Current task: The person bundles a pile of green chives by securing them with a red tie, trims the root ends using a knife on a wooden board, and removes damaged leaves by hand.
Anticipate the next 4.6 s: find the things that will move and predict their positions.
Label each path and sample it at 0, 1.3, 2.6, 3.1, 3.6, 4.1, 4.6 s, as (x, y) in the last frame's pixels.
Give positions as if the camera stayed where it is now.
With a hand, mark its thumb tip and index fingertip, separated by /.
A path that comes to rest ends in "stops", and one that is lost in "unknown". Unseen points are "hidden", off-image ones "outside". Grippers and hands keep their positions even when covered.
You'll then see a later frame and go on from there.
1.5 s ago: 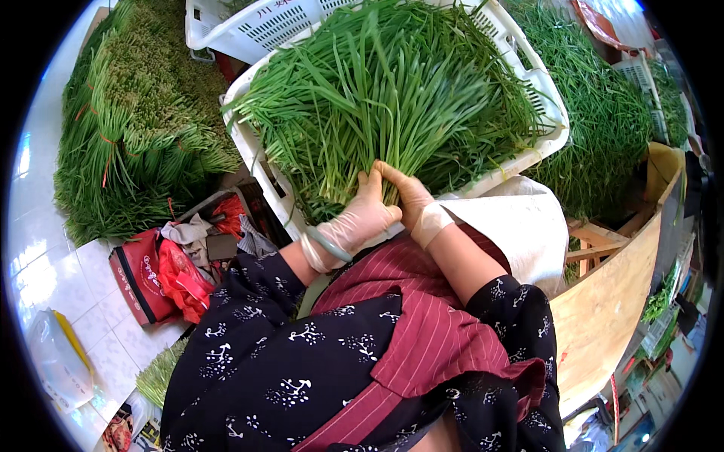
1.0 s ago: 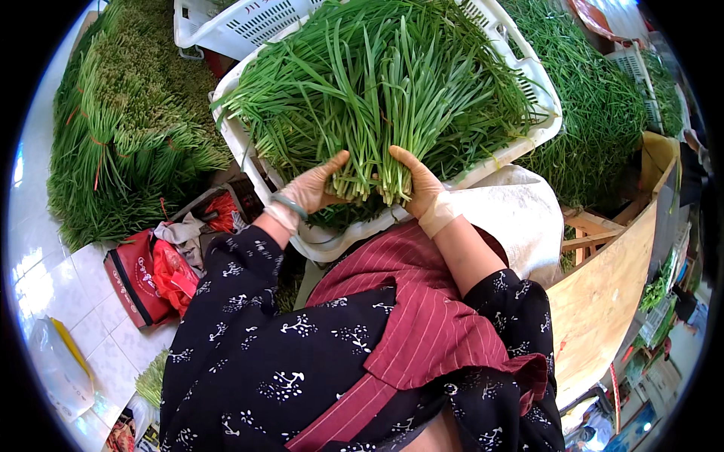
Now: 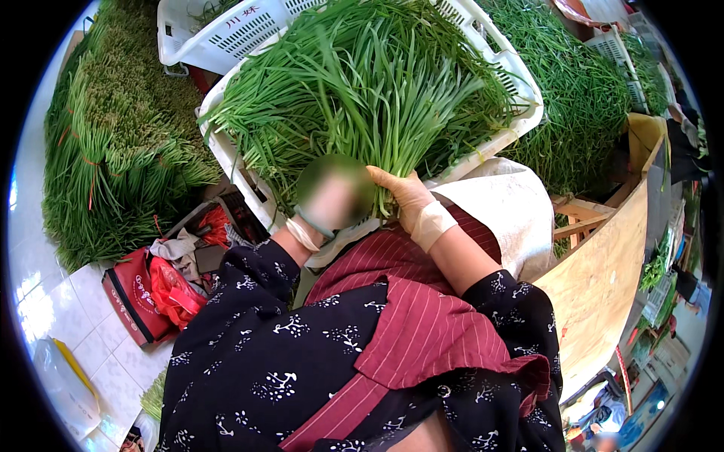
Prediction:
bunch of green chives: (385, 127) (669, 193) (614, 238) (680, 317) (665, 295) (666, 314) (678, 260)
left hand: (354, 181)/(364, 175) (277, 174)/(259, 149) (633, 240)/(630, 229) (666, 338)/(684, 311) (657, 331)/(671, 305) (667, 329)/(675, 321) (696, 298)/(698, 285)
right hand: (368, 174)/(379, 161) (658, 250)/(652, 229) (620, 241)/(619, 222) (659, 318)/(672, 307) (656, 273)/(669, 273) (653, 322)/(675, 329) (605, 269)/(654, 258)

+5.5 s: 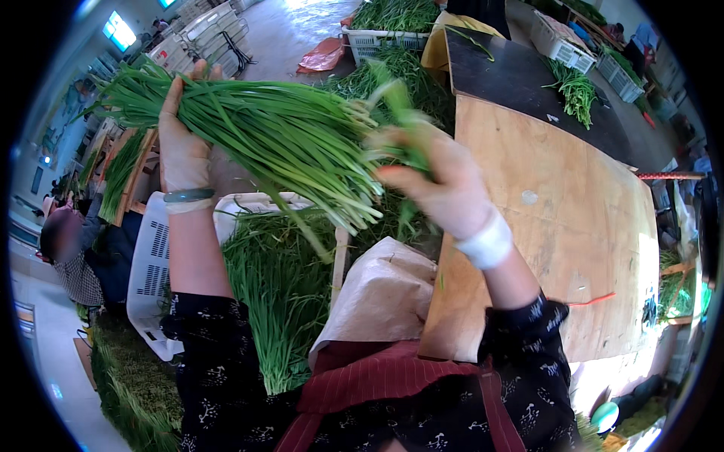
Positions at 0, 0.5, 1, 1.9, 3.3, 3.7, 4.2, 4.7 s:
bunch of green chives: (262, 130) (232, 168) (300, 166) (301, 168) (334, 157) (314, 147) (297, 158) (299, 168)
left hand: (178, 84)/(196, 69) (133, 154)/(142, 139) (234, 129)/(247, 120) (204, 146)/(213, 129) (258, 115)/(267, 104) (231, 129)/(237, 118) (206, 149)/(213, 131) (203, 153)/(213, 139)
right hand: (382, 181)/(387, 139) (420, 199)/(415, 188) (409, 165)/(397, 157) (374, 198)/(377, 171) (489, 176)/(477, 185) (451, 188)/(464, 144) (481, 201)/(478, 183) (371, 200)/(368, 189)

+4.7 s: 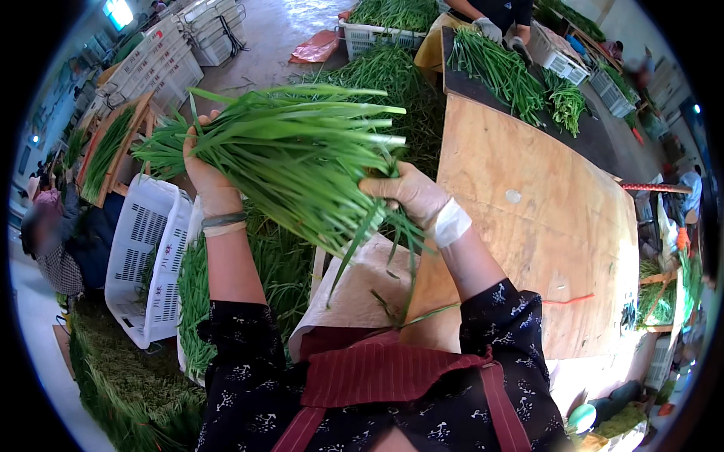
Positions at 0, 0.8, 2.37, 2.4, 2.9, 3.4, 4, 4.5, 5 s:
bunch of green chives: (288, 153) (258, 224) (286, 181) (286, 184) (297, 193) (290, 195) (270, 194) (276, 202) (267, 203)
left hand: (193, 131)/(205, 117) (161, 174)/(162, 167) (200, 188)/(206, 171) (201, 189)/(206, 172) (212, 198)/(215, 181) (206, 193)/(211, 175) (190, 208)/(195, 188) (194, 204)/(199, 187) (186, 210)/(191, 191)
right hand: (360, 186)/(357, 175) (406, 131)/(416, 139) (381, 157)/(363, 167) (383, 155)/(363, 166) (368, 187)/(358, 195) (406, 206)/(398, 230) (390, 169)/(395, 157) (354, 206)/(348, 194) (473, 162)/(476, 143)

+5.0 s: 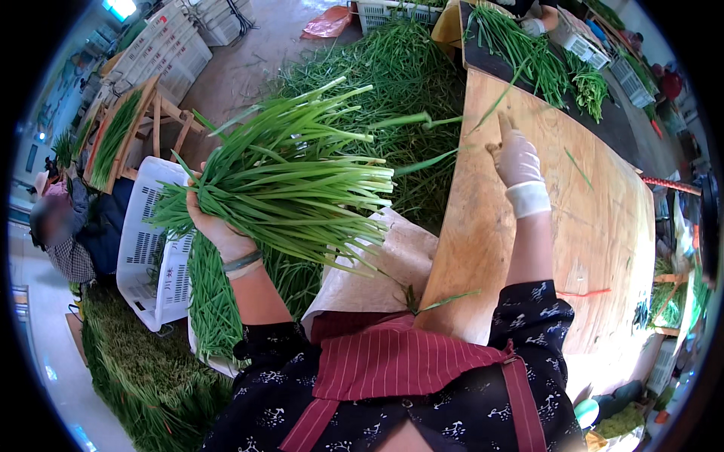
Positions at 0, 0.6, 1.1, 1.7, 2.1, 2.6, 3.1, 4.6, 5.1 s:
bunch of green chives: (277, 181) (287, 195) (290, 200) (295, 199) (295, 200) (296, 198) (297, 187) (312, 185) (308, 180)
left hand: (192, 191)/(196, 172) (198, 194)/(208, 172) (203, 192)/(212, 179) (209, 186)/(219, 172) (208, 187)/(217, 171) (211, 187)/(215, 170) (218, 188)/(230, 168) (231, 182)/(241, 163) (225, 186)/(236, 170)
right hand: (497, 141)/(500, 121) (393, 131)/(396, 98) (437, 98)/(431, 93) (449, 117)/(443, 117) (433, 140)/(427, 147) (401, 147)/(397, 169) (392, 174)/(388, 152) (393, 193)/(384, 187) (424, 169)/(422, 164)

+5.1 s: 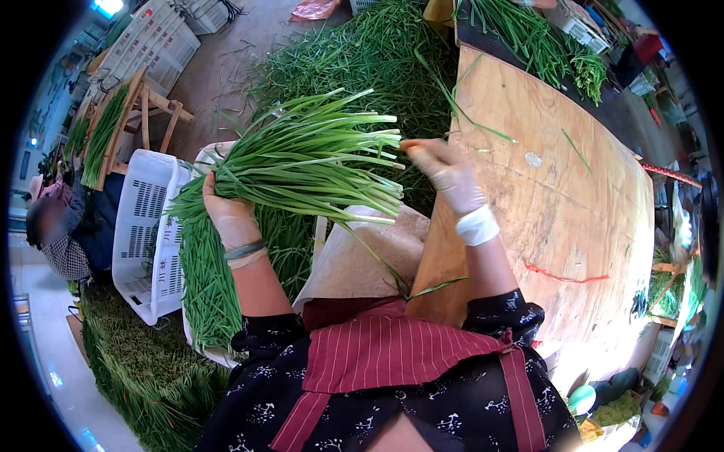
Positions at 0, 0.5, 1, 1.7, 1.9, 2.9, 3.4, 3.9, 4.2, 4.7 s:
bunch of green chives: (294, 164) (311, 160) (304, 139) (315, 133) (313, 138) (298, 130) (306, 135) (305, 143) (310, 152) (309, 165)
left hand: (209, 174)/(220, 157) (216, 158)/(227, 146) (220, 147)/(229, 140) (238, 150)/(248, 142) (239, 150)/(249, 142) (223, 171)/(235, 158) (234, 175)/(248, 163) (229, 176)/(244, 161) stops
right hand: (412, 148)/(411, 143) (440, 92)/(431, 98) (409, 129)/(400, 119) (432, 99)/(437, 88) (380, 100)/(392, 99) (478, 208)/(451, 211) (340, 171)/(335, 171) (562, 152)/(530, 147) (390, 138)/(384, 114) (381, 144)/(354, 135)

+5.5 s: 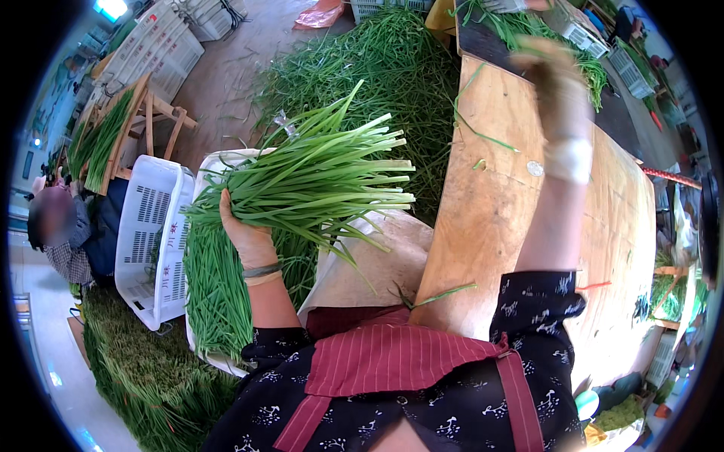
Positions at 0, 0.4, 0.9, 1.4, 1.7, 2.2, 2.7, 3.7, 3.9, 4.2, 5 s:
bunch of green chives: (300, 181) (305, 171) (295, 143) (285, 127) (282, 130) (292, 123) (295, 120) (300, 51) (310, 43) (313, 39) (313, 12)
left hand: (223, 193)/(239, 177) (224, 182)/(241, 165) (205, 155)/(219, 140) (194, 164)/(207, 150) (194, 170)/(208, 155) (198, 166)/(210, 150) (202, 163)/(215, 147) (258, 56)/(235, 65) (244, 42)/(244, 54) (259, 47)/(254, 48) (240, 4)/(243, 5)
right hand: (535, 50)/(524, 41) (370, 128)/(353, 131) (368, 88)/(356, 82) (398, 138)/(393, 125) (442, 107)/(432, 104) (400, 98)/(393, 103) (378, 117)/(366, 118) (449, 117)/(442, 105) (396, 88)/(397, 71) (384, 78)/(389, 73) (416, 154)/(420, 123)

